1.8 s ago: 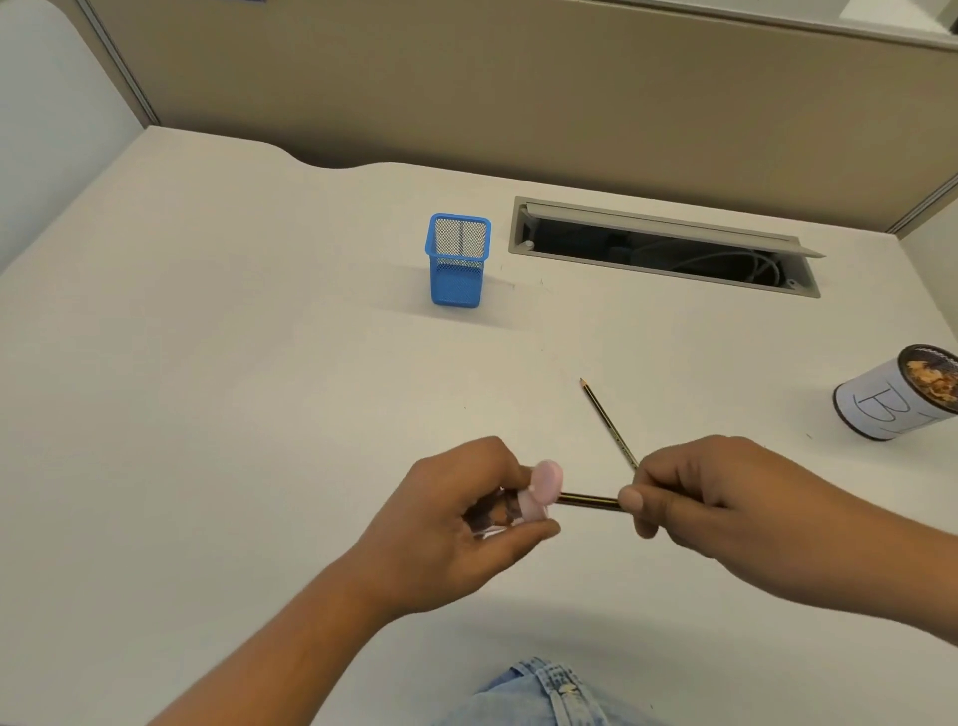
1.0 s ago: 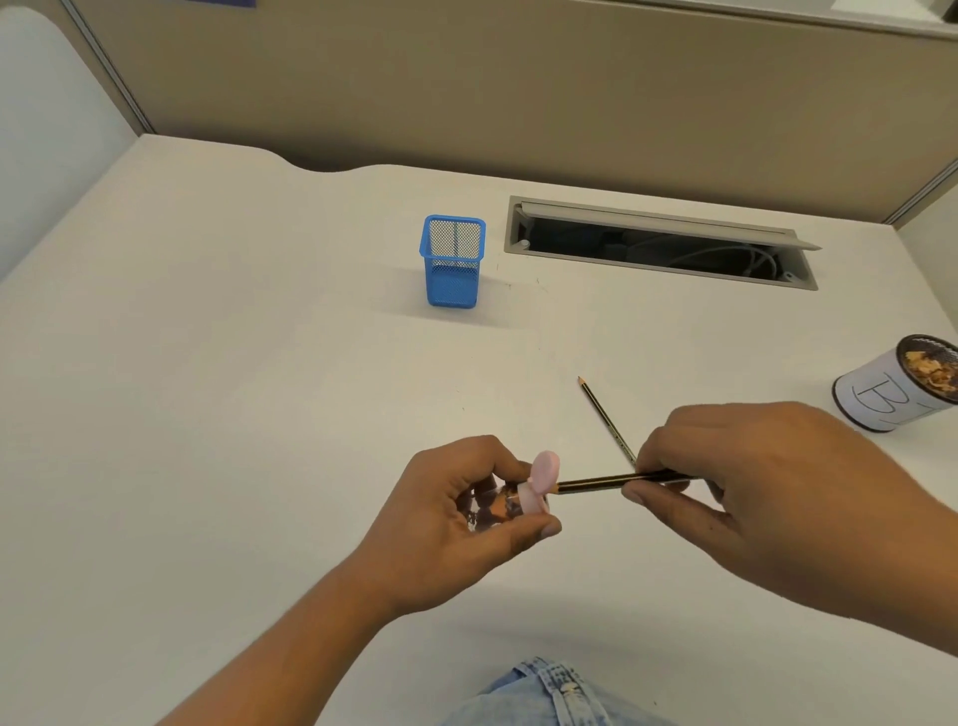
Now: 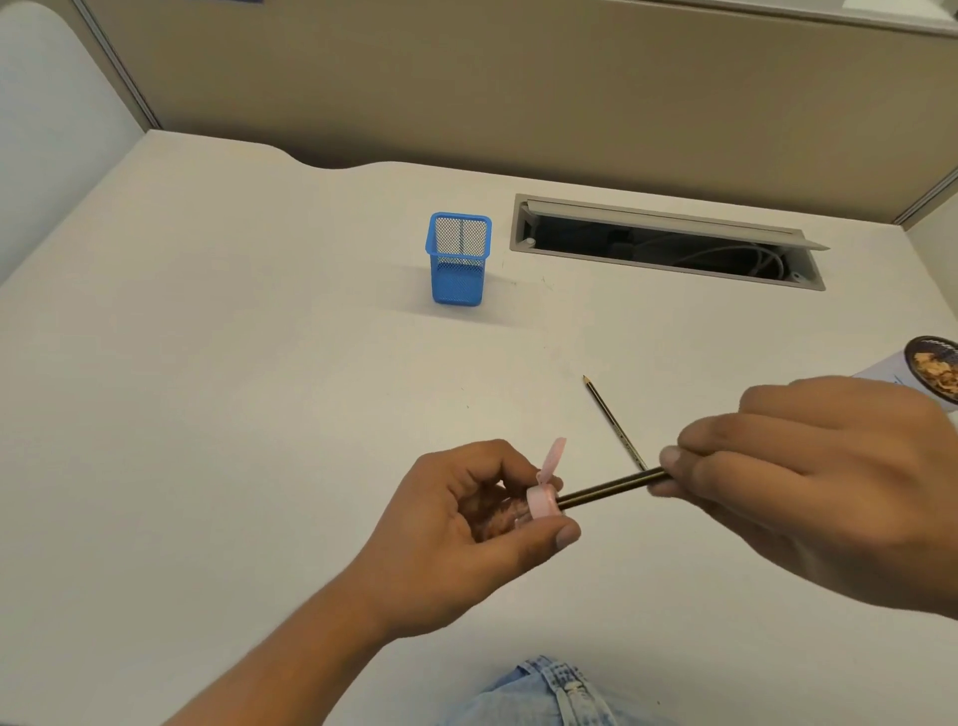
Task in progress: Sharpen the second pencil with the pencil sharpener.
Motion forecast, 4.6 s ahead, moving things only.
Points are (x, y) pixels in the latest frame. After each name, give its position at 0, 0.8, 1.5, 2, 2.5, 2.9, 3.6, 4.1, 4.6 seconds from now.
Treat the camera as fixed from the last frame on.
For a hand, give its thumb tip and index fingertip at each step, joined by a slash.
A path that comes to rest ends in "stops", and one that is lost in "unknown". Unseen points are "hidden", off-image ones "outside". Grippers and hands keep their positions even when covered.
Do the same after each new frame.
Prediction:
black and gold pencil: (626, 484) (634, 497) (652, 515) (640, 457) (658, 443) (654, 518) (661, 499) (661, 448) (650, 479)
clear pencil sharpener container: (509, 515) (521, 512) (540, 524) (522, 492) (532, 477) (543, 518) (549, 506) (535, 477) (526, 502)
pink pencil sharpener cap: (543, 501) (562, 504) (579, 517) (560, 474) (574, 465) (582, 515) (590, 502) (575, 462) (567, 492)
left hand: (573, 540)/(555, 517) (589, 526)/(557, 501) (595, 530)/(561, 511) (592, 496)/(550, 484) (616, 499)/(574, 487) (599, 529)/(571, 505) (610, 519)/(579, 490) (615, 498)/(572, 481) (585, 507)/(554, 494)
right hand: (668, 465)/(690, 460) (637, 468)/(709, 494) (653, 506)/(724, 520) (662, 457)/(709, 468) (700, 429)/(722, 411) (641, 533)/(724, 532) (643, 501)/(707, 504) (700, 433)/(735, 429) (649, 503)/(669, 476)

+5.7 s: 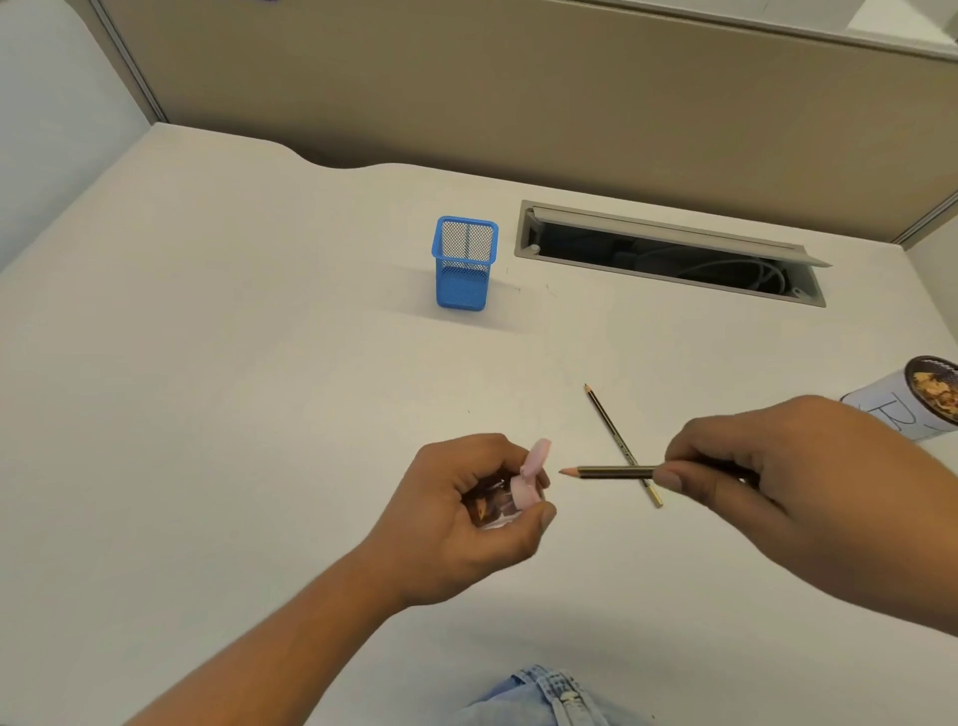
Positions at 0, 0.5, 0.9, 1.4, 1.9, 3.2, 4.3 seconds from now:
black and gold pencil: (647, 473) (643, 487) (635, 494) (632, 487) (629, 539) (638, 478) (646, 529)
clear pencil sharpener container: (495, 504) (509, 499) (518, 513) (509, 519) (513, 539) (526, 506) (548, 542)
pink pencil sharpener cap: (525, 489) (542, 486) (555, 503) (544, 507) (550, 536) (557, 492) (583, 536)
left hand: (552, 502)/(545, 495) (568, 504)/(561, 495) (579, 523)/(565, 507) (580, 532)/(568, 521) (565, 551)/(546, 531) (594, 519)/(577, 518) (596, 543)/(581, 525)
right hand: (678, 466)/(679, 487) (660, 491)/(672, 509) (662, 501)/(655, 495) (680, 464)/(710, 457) (642, 521)/(705, 533) (673, 455)/(712, 461) (637, 514)/(708, 529)

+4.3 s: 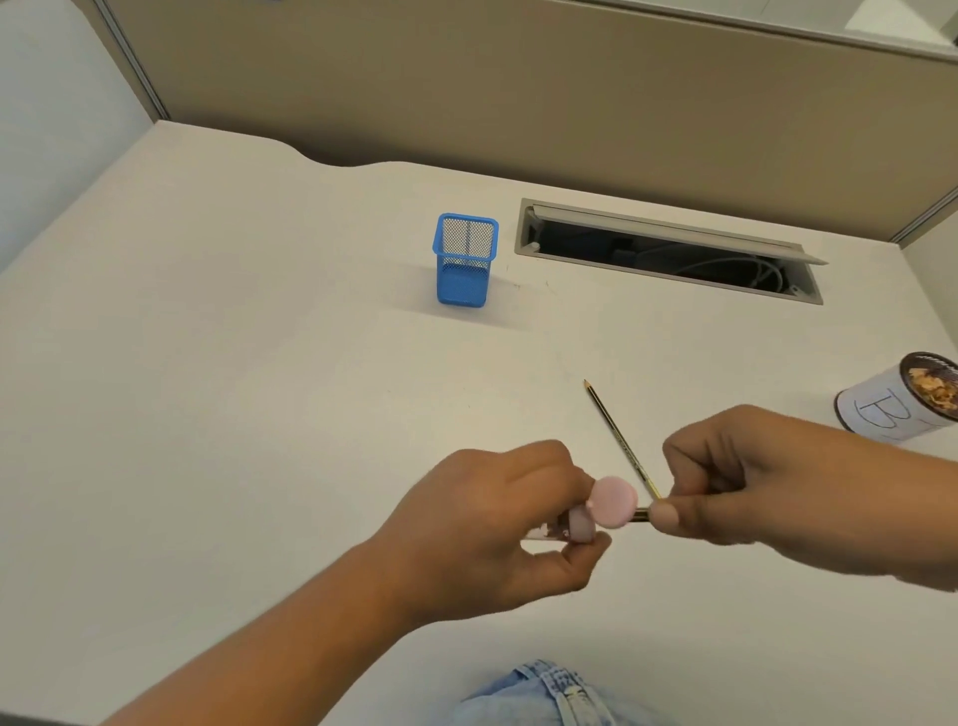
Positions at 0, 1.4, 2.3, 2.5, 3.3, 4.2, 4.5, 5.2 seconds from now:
black and gold pencil: (644, 515) (612, 487) (635, 482) (623, 487) (627, 504) (605, 471) (615, 522) (624, 484)
clear pencil sharpener container: (548, 528) (506, 505) (505, 496) (505, 505) (521, 513) (507, 501) (529, 527) (520, 499)
pink pencil sharpener cap: (582, 522) (540, 500) (543, 491) (541, 501) (555, 512) (538, 489) (560, 524) (554, 493)
left hand: (594, 528)/(580, 511) (556, 512)/(536, 494) (563, 509)/(559, 482) (560, 518)/(556, 493) (572, 521)/(550, 509) (566, 510)/(543, 496) (563, 530)/(556, 516) (570, 504)/(551, 486)
right hand: (635, 500)/(703, 514) (655, 493)/(653, 489) (634, 494)/(650, 501) (671, 482)/(641, 475) (635, 512)/(674, 510) (623, 475)/(665, 476) (606, 506)/(681, 526) (623, 479)/(677, 493)

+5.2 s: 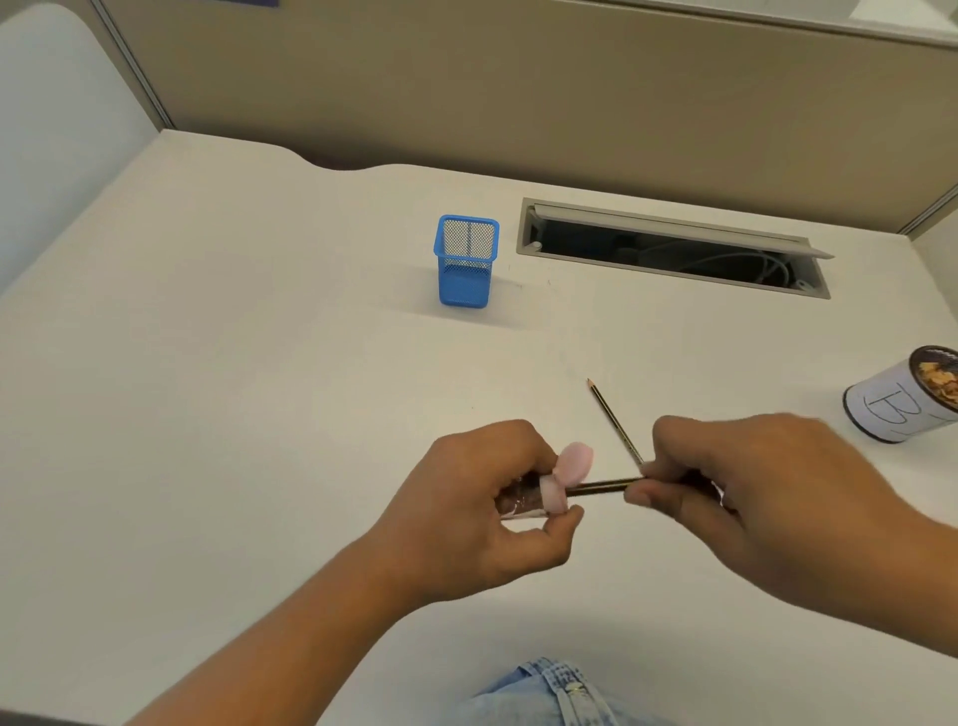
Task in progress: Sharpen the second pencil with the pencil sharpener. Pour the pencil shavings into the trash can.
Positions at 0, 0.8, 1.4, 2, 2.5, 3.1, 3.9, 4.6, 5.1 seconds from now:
black and gold pencil: (620, 485) (601, 467) (605, 433) stops
clear pencil sharpener container: (519, 500) (492, 469) (507, 471) (511, 479) (517, 481) (549, 476) (572, 522) hidden hidden
pink pencil sharpener cap: (554, 494) (518, 454) (528, 458) (531, 466) (536, 467) (570, 460) (604, 507) (709, 507) (754, 485)
left hand: (570, 505)/(550, 487) (534, 463)/(514, 462) (549, 464)/(529, 468) (552, 472)/(533, 475) (557, 470)/(538, 474) (587, 475)/(588, 479) (593, 441)/(607, 539) (695, 494)/(681, 501) (761, 530)/(761, 547)
right hand: (622, 479)/(677, 493) (606, 463)/(635, 496) (610, 436)/(608, 444) (602, 425)/(603, 425) (610, 421)/(612, 416) (583, 449)/(577, 435) (591, 535)/(602, 497) (688, 486)/(692, 513) (787, 503)/(818, 556)

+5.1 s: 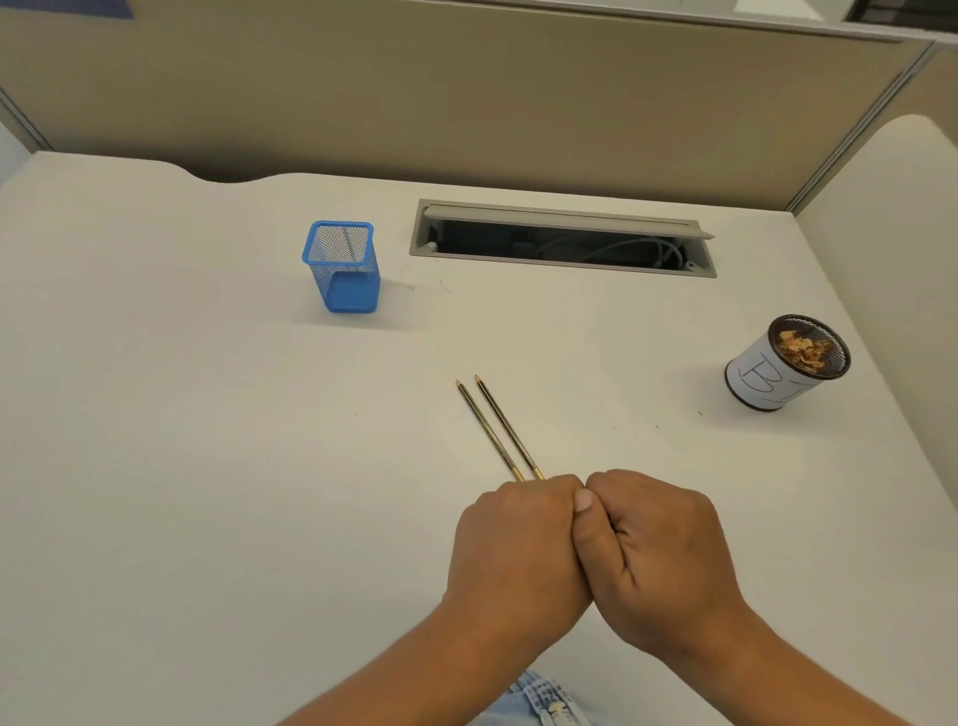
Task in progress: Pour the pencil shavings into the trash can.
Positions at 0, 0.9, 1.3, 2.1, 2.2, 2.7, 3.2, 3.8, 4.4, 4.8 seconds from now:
clear pencil sharpener container: hidden (595, 455) (598, 405) (620, 390) (618, 390) (623, 397) (630, 400) (661, 363) (813, 330) (821, 332)
pink pencil sharpener cap: (555, 467) (636, 425) (648, 395) (673, 374) (673, 372) (681, 371) (689, 366) (669, 424) (661, 431) (661, 431)
left hand: (580, 510)/(583, 526) (622, 464)/(627, 439) (612, 422)/(618, 386) (637, 403)/(642, 374) (638, 402)/(640, 374) (638, 409)/(635, 381) (642, 413)/(643, 383) (670, 376)/(669, 348) (809, 335)/(820, 315) (795, 326)/(828, 326)
right hand: (580, 481)/(604, 531) (617, 419)/(620, 414) (638, 392)/(633, 376) (672, 369)/(667, 353) (672, 369)/(668, 350) (686, 362)/(677, 361) (693, 359)/(687, 358) (667, 424)/(669, 414) (662, 428)/(662, 425) (661, 431)/(662, 430)

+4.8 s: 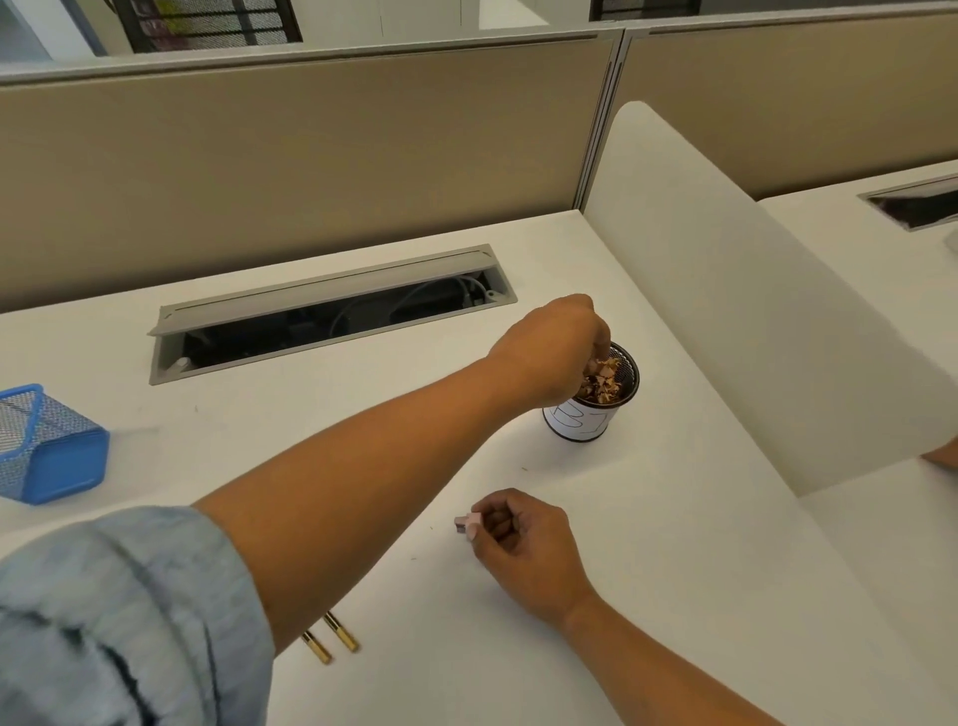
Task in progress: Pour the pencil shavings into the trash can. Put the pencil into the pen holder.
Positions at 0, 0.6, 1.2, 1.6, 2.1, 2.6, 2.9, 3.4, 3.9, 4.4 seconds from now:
black and gold pencil: (311, 642) (311, 642) (311, 642) (311, 642) (311, 642) (311, 642) (311, 642) (311, 642) (311, 642) (278, 583)
black and gold pencil: (337, 627) (337, 627) (337, 627) (337, 627) (337, 627) (337, 627) (337, 627) (337, 627) (337, 627) (263, 591)
clear pencil sharpener container: (596, 359) (527, 341) outside outside outside outside outside outside (154, 690) (133, 690)
pink pencil sharpener cap: (472, 524) (474, 519) (230, 721) outside outside outside outside outside (191, 668) (171, 666)
left hand: (570, 361)/(601, 349) (543, 357)/(531, 320) outside/(158, 695) outside outside outside outside outside/(102, 723) (184, 684)/(177, 649) (172, 684)/(132, 616)
right hand: (472, 523)/(472, 522) (473, 515)/(474, 509) outside/(235, 690) outside outside outside outside outside (262, 625)/(299, 571) (284, 617)/(293, 588)

